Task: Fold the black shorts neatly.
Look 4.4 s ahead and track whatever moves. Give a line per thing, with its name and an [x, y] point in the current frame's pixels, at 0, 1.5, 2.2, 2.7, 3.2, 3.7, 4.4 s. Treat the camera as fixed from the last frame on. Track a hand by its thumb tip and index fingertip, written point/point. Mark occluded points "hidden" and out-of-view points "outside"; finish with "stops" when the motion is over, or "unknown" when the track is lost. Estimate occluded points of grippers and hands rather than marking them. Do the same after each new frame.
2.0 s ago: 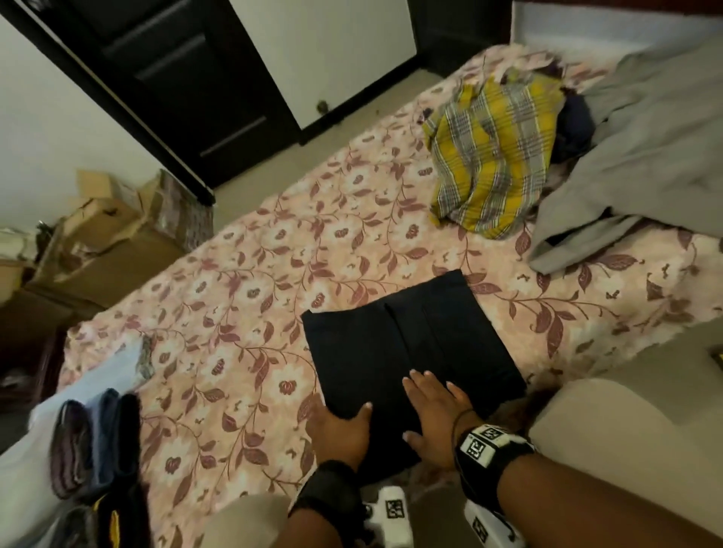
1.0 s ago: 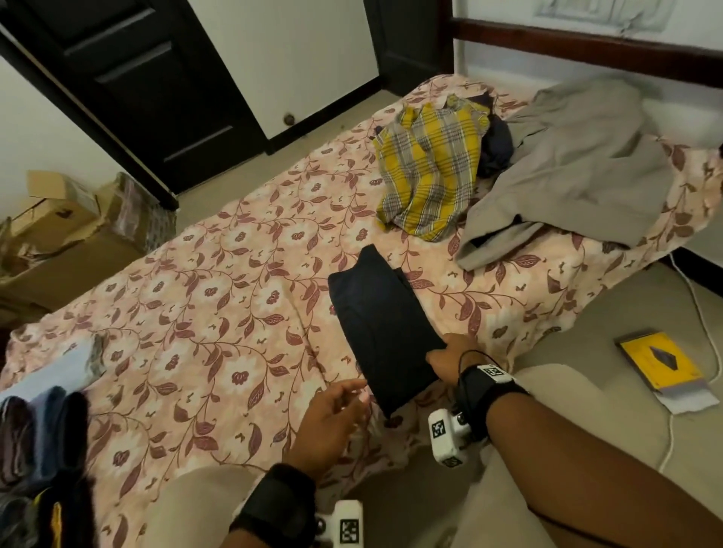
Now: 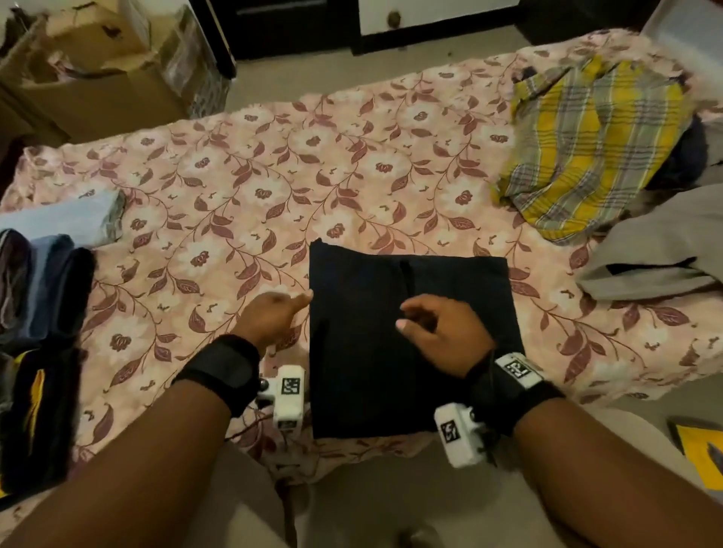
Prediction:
black shorts: [401, 339] [398, 334] [403, 334] [407, 335] [461, 341] [475, 338] [453, 331]
left hand: [316, 287]/[303, 308] [319, 287]/[331, 286] [319, 286]/[310, 276] [323, 286]/[321, 263] [412, 255]/[412, 262] [502, 255]/[482, 247] [520, 248]/[505, 252]
right hand: [396, 322]/[397, 308] [401, 289]/[399, 263] [400, 303]/[386, 272] [385, 297]/[386, 264] [317, 450]/[334, 372] [521, 385]/[531, 357] [445, 377]/[446, 346]

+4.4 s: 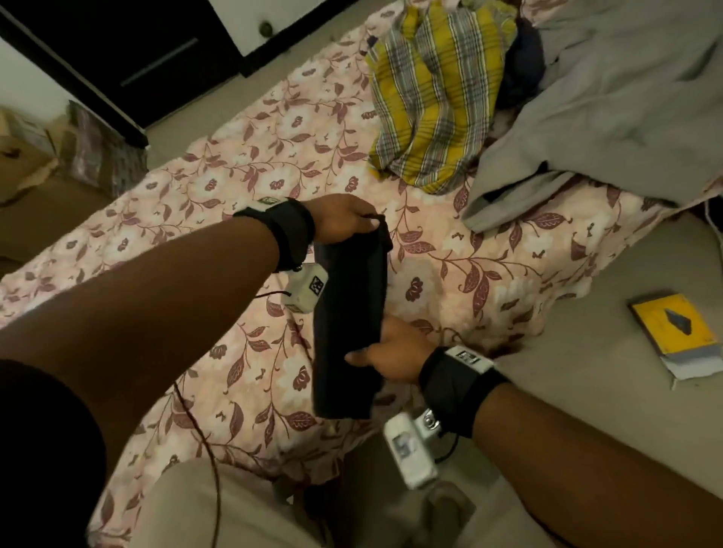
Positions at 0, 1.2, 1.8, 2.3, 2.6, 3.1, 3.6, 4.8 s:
black shorts: [348, 314] [340, 341] [320, 350] [307, 369] [307, 369] [307, 369] [304, 375] [320, 351]
left hand: [377, 220]/[374, 226] [311, 417]/[312, 412] [273, 412]/[270, 393] [289, 382]/[268, 341] [303, 378]/[257, 352] [287, 387]/[236, 375] [267, 406]/[270, 411] [303, 370]/[280, 336]
right hand: [339, 359]/[348, 330] [414, 322]/[409, 315] [406, 333]/[393, 319] [302, 370]/[298, 312] [306, 378]/[318, 310] [326, 359]/[349, 295] [327, 463]/[301, 392] [302, 352]/[296, 311]

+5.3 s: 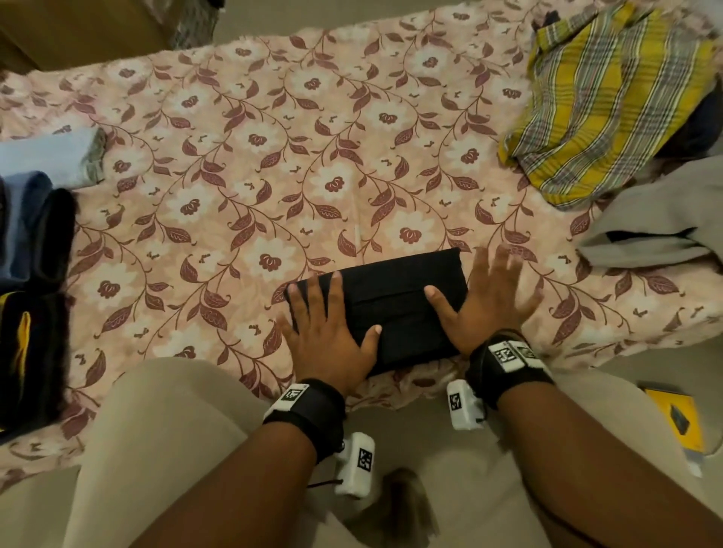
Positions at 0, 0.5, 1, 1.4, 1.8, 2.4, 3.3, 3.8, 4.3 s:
black shorts: [386, 310] [386, 310] [380, 322] [392, 265] [360, 322] [346, 320] [356, 329] stops
left hand: [376, 323]/[338, 274] [335, 352]/[300, 316] [327, 356]/[336, 360] [336, 363]/[329, 328] [361, 385]/[356, 346] [335, 329]/[287, 300] [275, 386]/[271, 385] [285, 388]/[288, 403] [281, 392]/[288, 399]
right hand: [430, 286]/[480, 248] [404, 338]/[453, 282] [366, 402]/[378, 323] [410, 304]/[399, 306] [434, 338]/[469, 344] [349, 320]/[364, 270] [451, 329]/[458, 326] [455, 316]/[457, 331] [452, 339]/[449, 332]

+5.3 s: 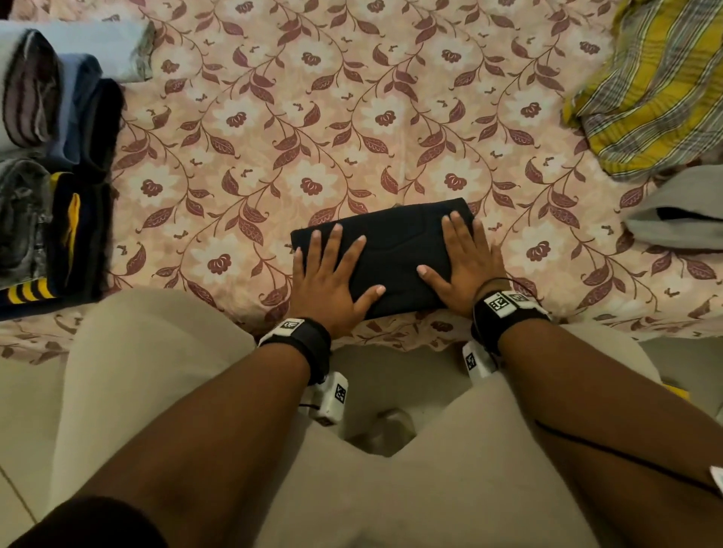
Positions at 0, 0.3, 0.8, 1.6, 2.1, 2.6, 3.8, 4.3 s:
black shorts: [392, 258] [392, 256] [386, 259] [403, 264] [408, 291] [291, 294] outside outside
left hand: [379, 287]/[361, 239] [319, 220]/[304, 210] [287, 226]/[294, 235] [335, 277]/[326, 276] [319, 296]/[322, 283] [168, 312]/[141, 288] outside [90, 251]/[91, 216]
right hand: [421, 267]/[445, 221] [465, 193]/[475, 186] [471, 205]/[466, 218] [444, 266]/[466, 266] [461, 274]/[479, 260] [341, 282]/[359, 257] outside/[1, 198] [86, 263]/[97, 247]

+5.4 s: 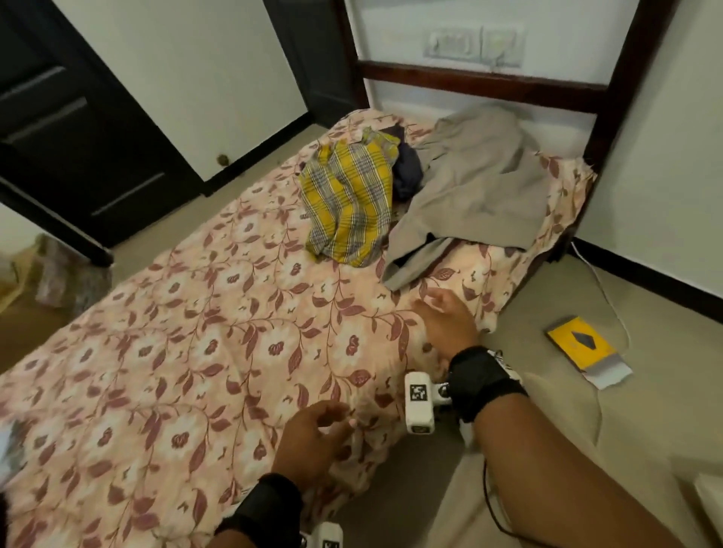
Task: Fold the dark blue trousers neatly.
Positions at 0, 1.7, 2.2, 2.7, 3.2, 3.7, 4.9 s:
dark navy shirt: [406, 167] [372, 57] [337, 329] outside outside outside [204, 492]
left hand: [351, 418]/[350, 410] [297, 9]/[273, 5] unknown
right hand: [412, 302]/[422, 294] [416, 242]/[423, 261] [367, 294]/[376, 269] [260, 442]/[240, 433] [332, 405]/[321, 375] [320, 370]/[328, 337] [275, 486]/[279, 394]

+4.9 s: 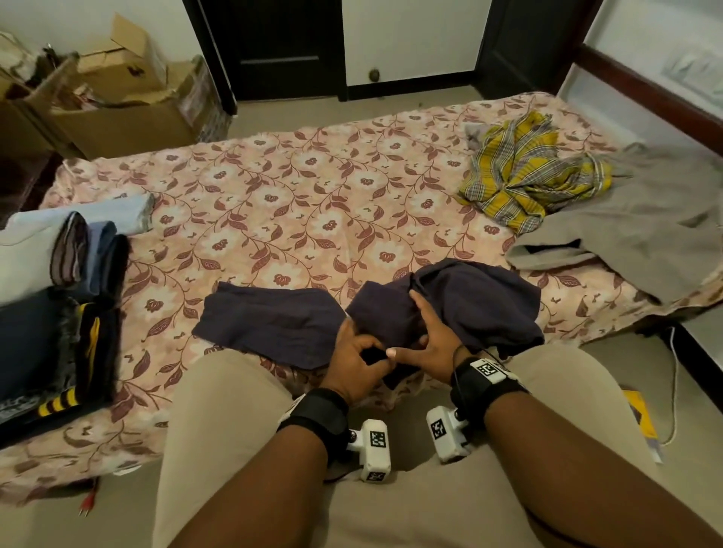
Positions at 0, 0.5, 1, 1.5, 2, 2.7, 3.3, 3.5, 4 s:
dark navy shirt: [390, 314] [405, 326] [408, 318] [401, 340] [415, 339] [443, 84] [447, 203] [443, 117] [412, 195]
left hand: [394, 357]/[388, 353] [388, 340]/[384, 303] [405, 344]/[391, 342] [366, 329]/[380, 329] [377, 334]/[387, 341] outside [44, 57]/[52, 92] outside outside
right hand: [387, 351]/[411, 289] [413, 332]/[407, 344] [413, 313]/[403, 317] [419, 341]/[415, 327] [468, 304]/[463, 290] outside outside outside outside

